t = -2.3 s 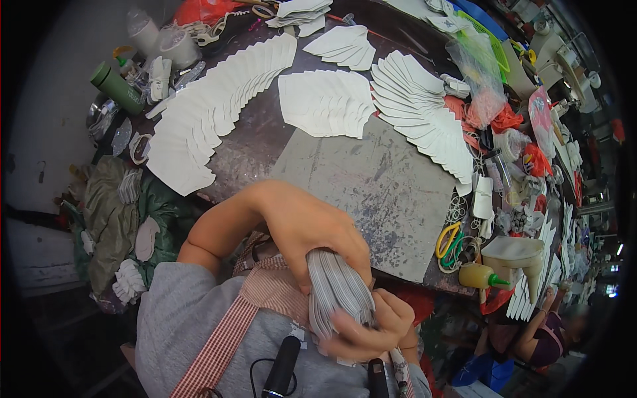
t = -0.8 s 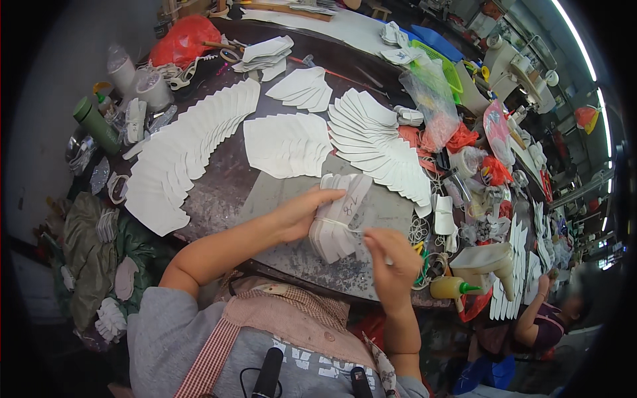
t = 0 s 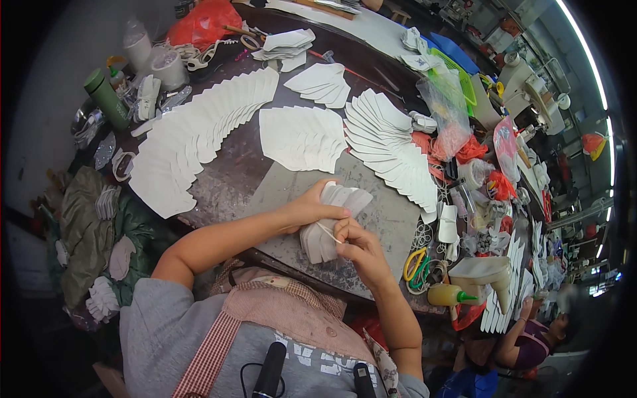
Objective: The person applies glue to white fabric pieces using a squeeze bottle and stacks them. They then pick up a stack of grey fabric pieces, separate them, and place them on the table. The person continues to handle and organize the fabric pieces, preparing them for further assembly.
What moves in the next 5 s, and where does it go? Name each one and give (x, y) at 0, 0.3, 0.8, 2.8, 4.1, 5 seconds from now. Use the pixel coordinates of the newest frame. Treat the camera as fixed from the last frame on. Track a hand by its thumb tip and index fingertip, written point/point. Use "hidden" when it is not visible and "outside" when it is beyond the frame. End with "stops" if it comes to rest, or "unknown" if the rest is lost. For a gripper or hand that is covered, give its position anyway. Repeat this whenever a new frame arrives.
large stack of grey angled fabric strips: (330, 221) (329, 208) (345, 236) (317, 168) (368, 207) (365, 206)
white rubber band: (330, 234) (321, 255) (367, 240) (443, 295) hidden hidden
left hand: (348, 212)/(336, 182) (337, 180)/(328, 169) (340, 201)/(363, 187) (306, 135)/(303, 119) (360, 208)/(353, 168) (349, 206)/(349, 160)
right hand: (336, 250)/(339, 248) (324, 284)/(337, 286) (369, 242)/(367, 241) (451, 276)/(449, 278) (375, 225)/(396, 212) (357, 240)/(380, 224)

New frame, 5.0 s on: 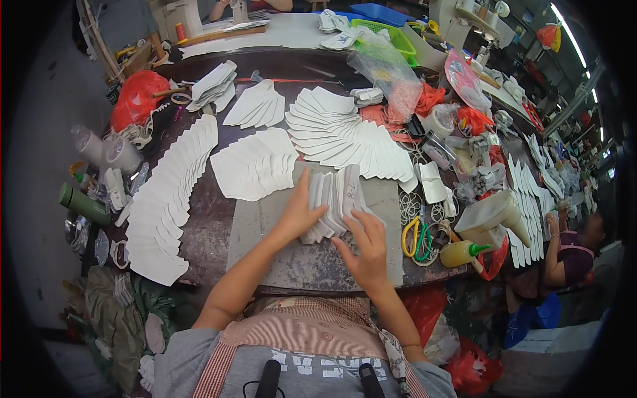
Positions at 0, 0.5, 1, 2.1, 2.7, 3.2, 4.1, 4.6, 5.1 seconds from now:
small bunch of angled fabric strips: hidden hidden (318, 235) (278, 246) (276, 227) stops
small bunch of angled fabric strips: hidden hidden (321, 230) (373, 264) (380, 241) stops
small bunch of angled fabric strips: hidden hidden hidden hidden (316, 199) (323, 239) (284, 266) (279, 233) (279, 233)
small bunch of angled fabric strips: hidden hidden hidden hidden hidden (325, 233) (345, 275) (381, 248) (381, 248)
left hand: (323, 209)/(305, 167) (302, 211)/(286, 182) (307, 256)/(309, 233) (277, 233)/(277, 221) (285, 242)/(285, 226) (318, 255)/(328, 240) (281, 250)/(291, 244) (271, 225)/(255, 200) (293, 239)/(286, 214)
right hand: (336, 241)/(349, 217) (295, 247)/(307, 222) (307, 249)/(325, 224) (386, 262)/(391, 234) (323, 236)/(319, 217) (330, 255)/(343, 228) (356, 280)/(348, 258) (394, 239)/(406, 213) (351, 223)/(354, 207)

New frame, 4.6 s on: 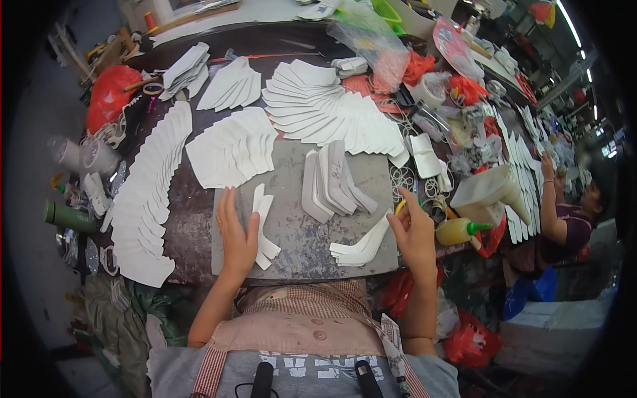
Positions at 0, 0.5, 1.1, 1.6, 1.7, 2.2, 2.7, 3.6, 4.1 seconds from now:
small bunch of angled fabric strips: hidden (335, 177) (311, 197) (302, 208) (296, 209) (266, 222) (292, 206) (304, 222) (235, 234)
small bunch of angled fabric strips: hidden hidden (312, 197) (306, 209) (301, 209) (269, 222) (296, 209) (313, 229) (362, 263)
left hand: (253, 214)/(233, 189) (276, 229)/(266, 202) (304, 207)/(318, 198) (301, 223)/(310, 209) (293, 222)/(301, 211) (249, 216)/(275, 211) (283, 229)/(298, 224) (293, 239)/(310, 232) (232, 227)/(244, 228)
right hand: (387, 220)/(398, 191) (338, 204)/(340, 188) (312, 242)/(311, 230) (316, 233)/(324, 209) (320, 231)/(326, 207) (351, 178)/(356, 169) (296, 231)/(300, 213) (306, 251)/(306, 238) (369, 258)/(382, 216)

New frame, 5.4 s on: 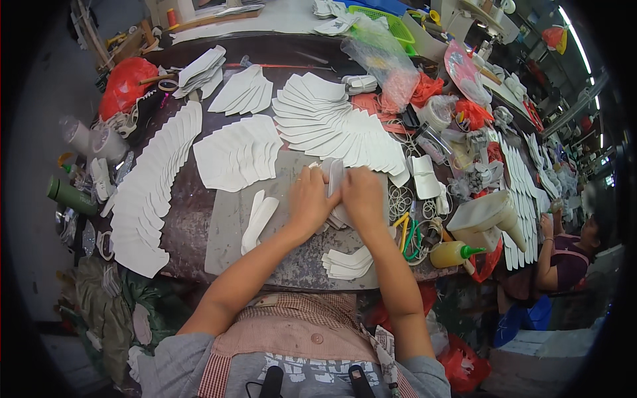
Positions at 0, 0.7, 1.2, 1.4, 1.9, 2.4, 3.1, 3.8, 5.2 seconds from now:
large stack of grey angled fabric strips: (333, 189) (335, 197) (321, 194) stops
small bunch of angled fabric strips: hidden hidden (311, 204) (308, 202) (311, 216) (323, 223) (323, 238) (235, 262) (254, 225)
small bunch of angled fabric strips: hidden hidden (316, 204) (313, 203) (315, 217) (327, 225) (328, 240) (356, 269) (346, 268)
left hand: (339, 191)/(322, 180) (331, 202)/(332, 174) (305, 217)/(324, 199) (293, 210)/(316, 200) (298, 221)/(325, 224) (305, 240)/(325, 237) (302, 248)/(316, 252) (234, 233)/(247, 233) (316, 241)/(317, 207)
right hand: (344, 175)/(348, 179) (384, 167)/(390, 160) (319, 228)/(323, 214) (302, 238)/(304, 229) (326, 214)/(335, 180) (310, 239)/(323, 215) (311, 251)/(321, 228) (382, 251)/(397, 215) (339, 210)/(346, 189)

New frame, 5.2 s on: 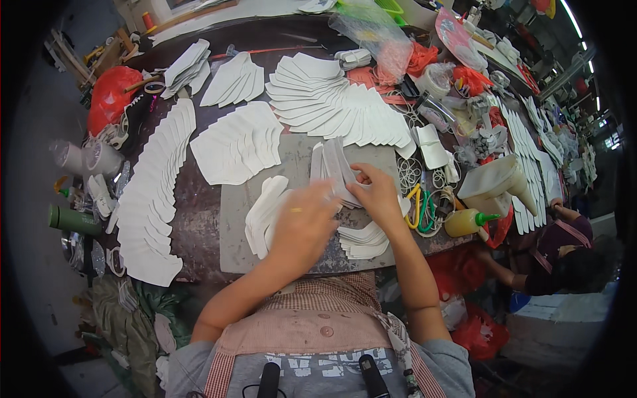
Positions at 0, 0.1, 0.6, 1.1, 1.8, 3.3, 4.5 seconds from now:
small bunch of angled fabric strips: (340, 171) (339, 168) (348, 179) (373, 215) (374, 226) (282, 213) (282, 213)
small bunch of angled fabric strips: hidden hidden hidden hidden hidden (334, 171) (344, 222)
left hand: (332, 223)/(329, 189) (351, 220)/(352, 194) (336, 209)/(346, 176) (349, 228)/(360, 218) (345, 231)/(349, 252) (277, 224)/(269, 194) (333, 233)/(351, 217)
right hand: (350, 188)/(355, 166) (351, 186)/(353, 166) (345, 218)/(350, 197) (364, 224)/(374, 193) (365, 241)/(368, 233) (349, 199)/(350, 179) (346, 227)/(361, 188)

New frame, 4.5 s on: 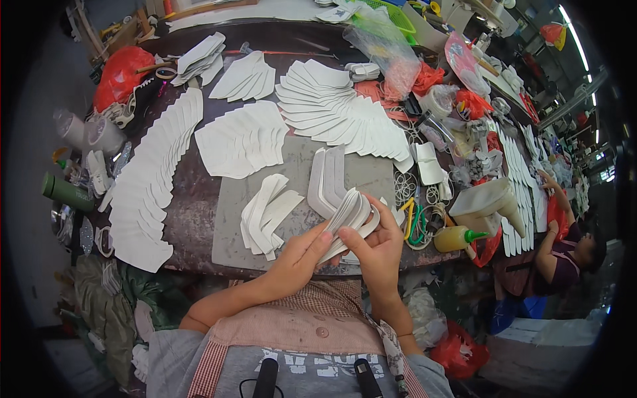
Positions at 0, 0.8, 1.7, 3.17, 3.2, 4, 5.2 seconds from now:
small bunch of angled fabric strips: (346, 219) (245, 217) (262, 210) stops
small bunch of angled fabric strips: (358, 221) (367, 233) (356, 239) hidden hidden hidden hidden
small bunch of angled fabric strips: hidden hidden (347, 170) (339, 216) (339, 216) (332, 235) hidden
left hand: (330, 233)/(347, 220) (231, 220)/(244, 216) (290, 229)/(281, 192) (320, 239)/(330, 224) (319, 237)/(331, 227) (323, 252)/(327, 237) (285, 229)/(271, 189)
right hand: (343, 228)/(360, 193) (379, 219)/(396, 183) (356, 188)/(359, 164) (326, 232)/(327, 220) (326, 234)/(327, 222) (326, 248)/(328, 232) (342, 193)/(343, 175)

